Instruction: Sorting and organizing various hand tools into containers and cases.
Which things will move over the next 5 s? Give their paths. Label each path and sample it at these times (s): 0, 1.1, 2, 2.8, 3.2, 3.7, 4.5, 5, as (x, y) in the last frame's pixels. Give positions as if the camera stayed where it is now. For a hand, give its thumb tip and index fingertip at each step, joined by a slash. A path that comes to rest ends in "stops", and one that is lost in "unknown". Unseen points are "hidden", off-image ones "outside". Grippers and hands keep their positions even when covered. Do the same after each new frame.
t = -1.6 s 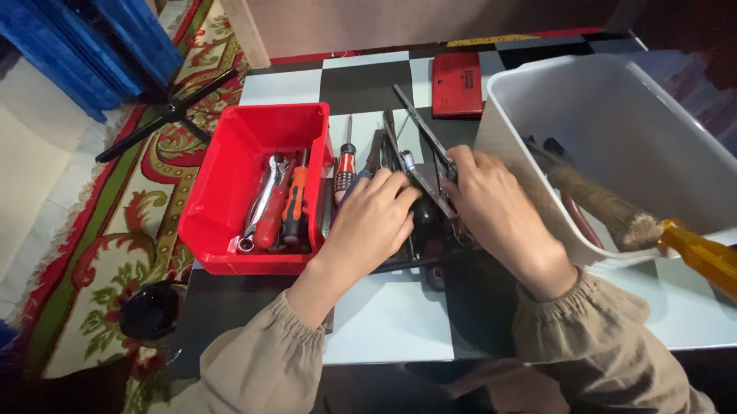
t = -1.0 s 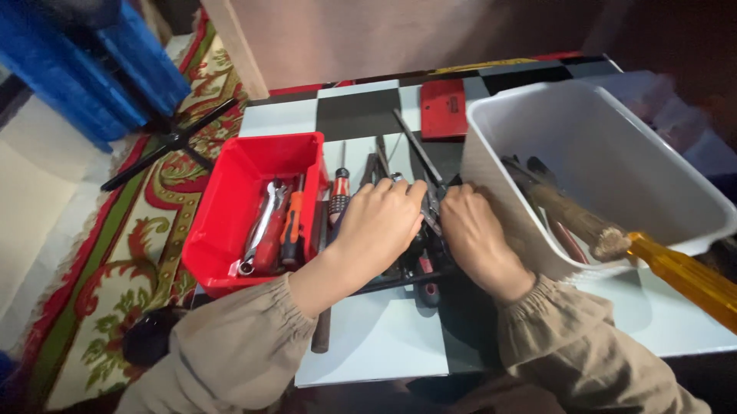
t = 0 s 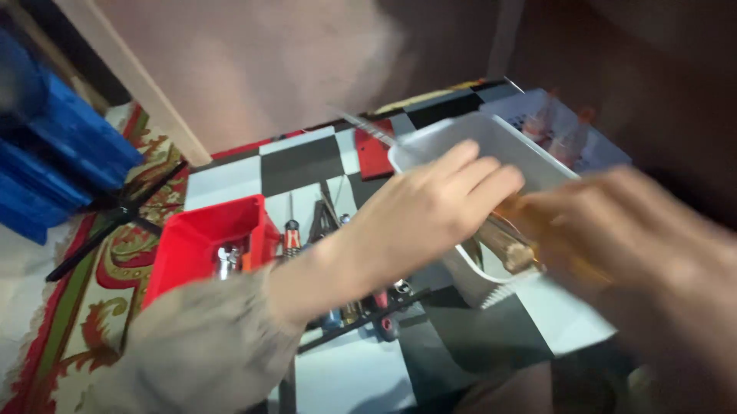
large yellow-handled screwdriver: (507, 210) (578, 210) (556, 260) stops
dark green-handled screwdriver: (351, 280) (351, 280) (351, 280) (351, 280) (351, 280) (346, 263) (339, 237) (349, 244)
left hand: (477, 199)/(505, 175) (548, 202)/(566, 196) (512, 219)/(532, 219) (454, 243)/(463, 201) (332, 270)/(325, 251) (349, 303)/(335, 274) (298, 318)/(299, 278) (308, 295)/(308, 279)
right hand: (537, 258)/(530, 205) (611, 238)/(620, 191) (598, 315)/(571, 237) (497, 239)/(478, 212) (437, 337)/(381, 278) (353, 296)/(348, 253) (360, 263)/(350, 246) (368, 271)/(355, 254)

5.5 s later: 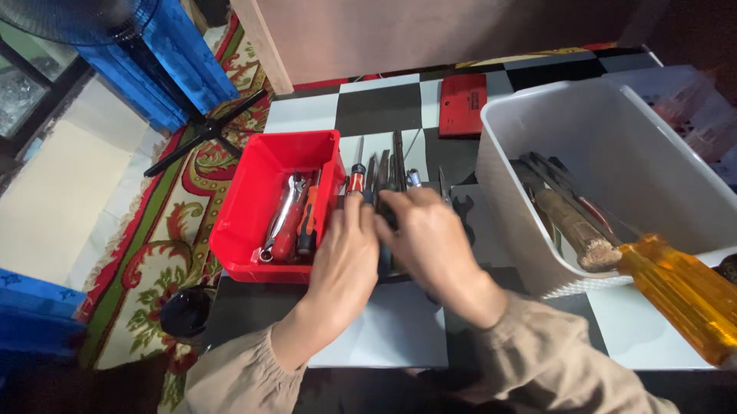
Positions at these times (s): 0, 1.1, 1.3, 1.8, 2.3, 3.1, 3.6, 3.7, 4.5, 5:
black T-handle wrench: (400, 173) (400, 173) (391, 224) (400, 218) (655, 101) outside (731, 174) (719, 184) (705, 221) (625, 197)
left hand: (359, 251)/(366, 217) (392, 247)/(388, 229) (368, 256)/(393, 225) (422, 243)/(418, 183) (726, 245)/(679, 126) outside outside/(700, 206) outside/(699, 220) outside (657, 157)/(704, 121)
right hand: (380, 221)/(388, 193) (432, 287)/(406, 266) (436, 291)/(425, 266) (445, 226)/(423, 196) (687, 232)/(684, 174) outside outside outside/(735, 192) outside (676, 207)/(671, 134)

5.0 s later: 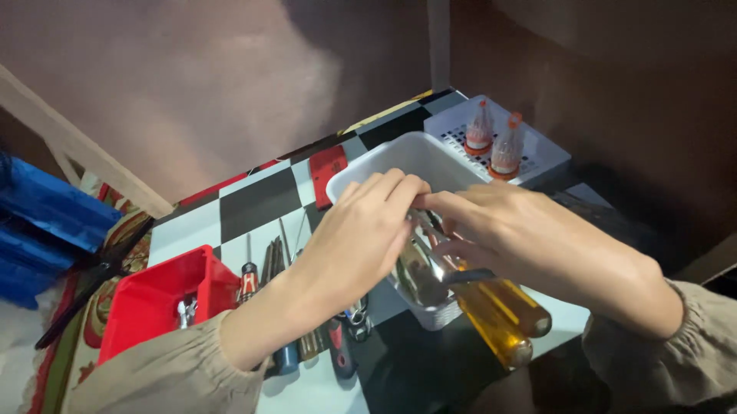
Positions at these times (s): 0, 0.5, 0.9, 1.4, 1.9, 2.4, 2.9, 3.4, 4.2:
teal ribbed-grip screwdriver: (286, 308) (286, 308) (286, 308) (286, 308) (284, 312) (287, 305) (300, 296) stops
blue-handled screwdriver: (251, 312) (251, 312) (251, 312) (251, 312) (251, 312) (238, 318) (229, 328) (233, 323) (259, 299)
left hand: (412, 226)/(424, 194) (261, 335)/(258, 306) (264, 383)/(259, 338) (264, 381)/(249, 353) (239, 367)/(242, 339) (241, 363)/(226, 324) (225, 377)/(214, 339) (224, 365)/(214, 329) (241, 336)/(244, 309)
right hand: (450, 254)/(425, 199) (430, 374)/(404, 350) (318, 364)/(305, 338) (307, 378)/(305, 326) (296, 369)/(283, 317) (293, 370)/(268, 319) (297, 374)/(276, 312) outside outside

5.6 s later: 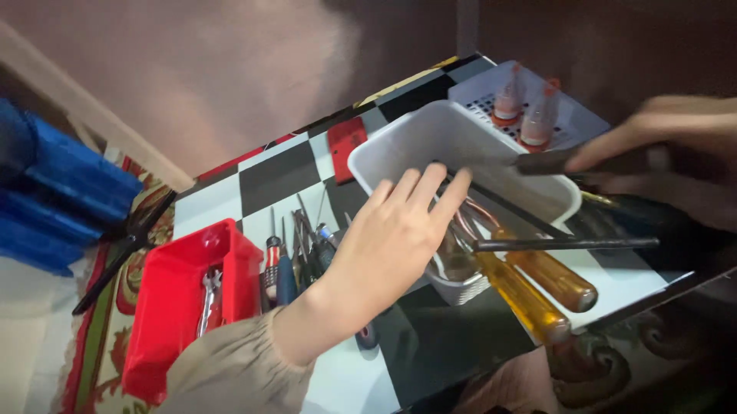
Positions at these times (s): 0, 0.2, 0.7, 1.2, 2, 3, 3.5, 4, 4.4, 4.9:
black T-handle wrench: (524, 214) (524, 214) (524, 214) (529, 198) (530, 227) (490, 200) stops
brown-handled file: (547, 163) (527, 168) (531, 156) (529, 151) (525, 201) (515, 199) stops
teal ribbed-grip screwdriver: (324, 253) (324, 253) hidden hidden hidden hidden (335, 281) (319, 282) (317, 256) (317, 248)
left hand: (426, 222)/(459, 176) (443, 207)/(493, 142) (447, 231)/(479, 197) (495, 249)/(502, 237) (502, 201)/(507, 180) (358, 257)/(346, 237) (313, 302)/(315, 279) (296, 307)/(299, 290) (291, 298)/(288, 283) (308, 301)/(298, 288)
right hand: (595, 188)/(569, 171) (555, 197)/(530, 161) (550, 175)/(525, 152) (554, 171)/(530, 144) (525, 214)/(515, 187) (453, 385)/(427, 362) (343, 310)/(332, 271) (324, 298)/(315, 269) (317, 298)/(304, 273) (324, 291)/(302, 265)

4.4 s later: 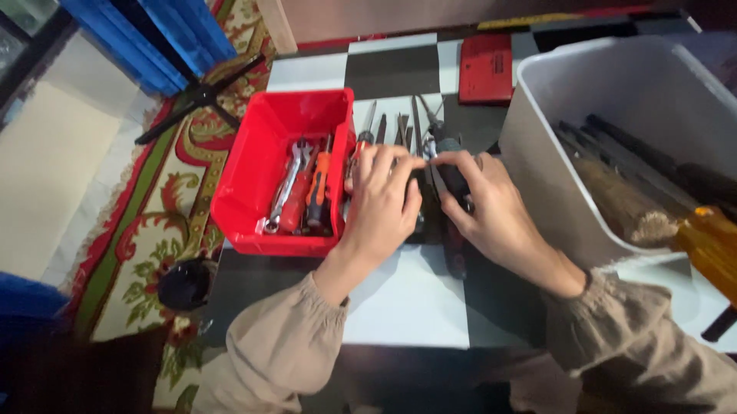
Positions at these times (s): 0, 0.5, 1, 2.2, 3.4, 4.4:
small amber-handled screwdriver: (428, 230) (428, 230) (429, 209) (425, 161) (559, 172) (623, 182)
teal ribbed-grip screwdriver: (448, 155) (451, 148) (452, 150) (441, 171) stops
left hand: (413, 183)/(419, 166) (423, 195)/(418, 178) (418, 238)/(442, 212) (419, 187)/(430, 172) (563, 255)/(602, 221) (631, 210)/(684, 160)
right hand: (441, 194)/(438, 164) (446, 191)/(439, 155) (453, 200)/(445, 161) (433, 213)/(439, 191) (481, 232)/(463, 187) (611, 361)/(592, 315)

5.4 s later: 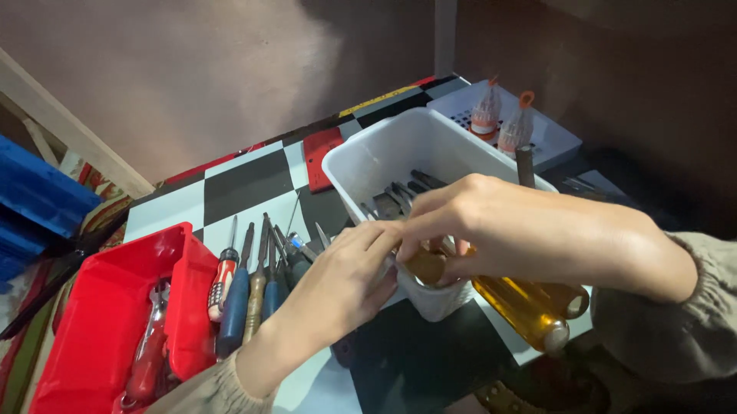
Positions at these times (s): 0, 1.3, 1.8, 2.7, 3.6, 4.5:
small amber-handled screwdriver: (419, 258) (424, 256) (438, 270) stops
left hand: (392, 281)/(405, 234) (382, 266)/(392, 220) (331, 262)/(313, 213) (282, 323)/(280, 314) (244, 325)/(241, 309) outside/(239, 396)
right hand: (440, 290)/(405, 265) (464, 320)/(427, 254) (400, 293)/(353, 241) (303, 321)/(299, 278) (293, 363)/(271, 329) (295, 373)/(220, 354)

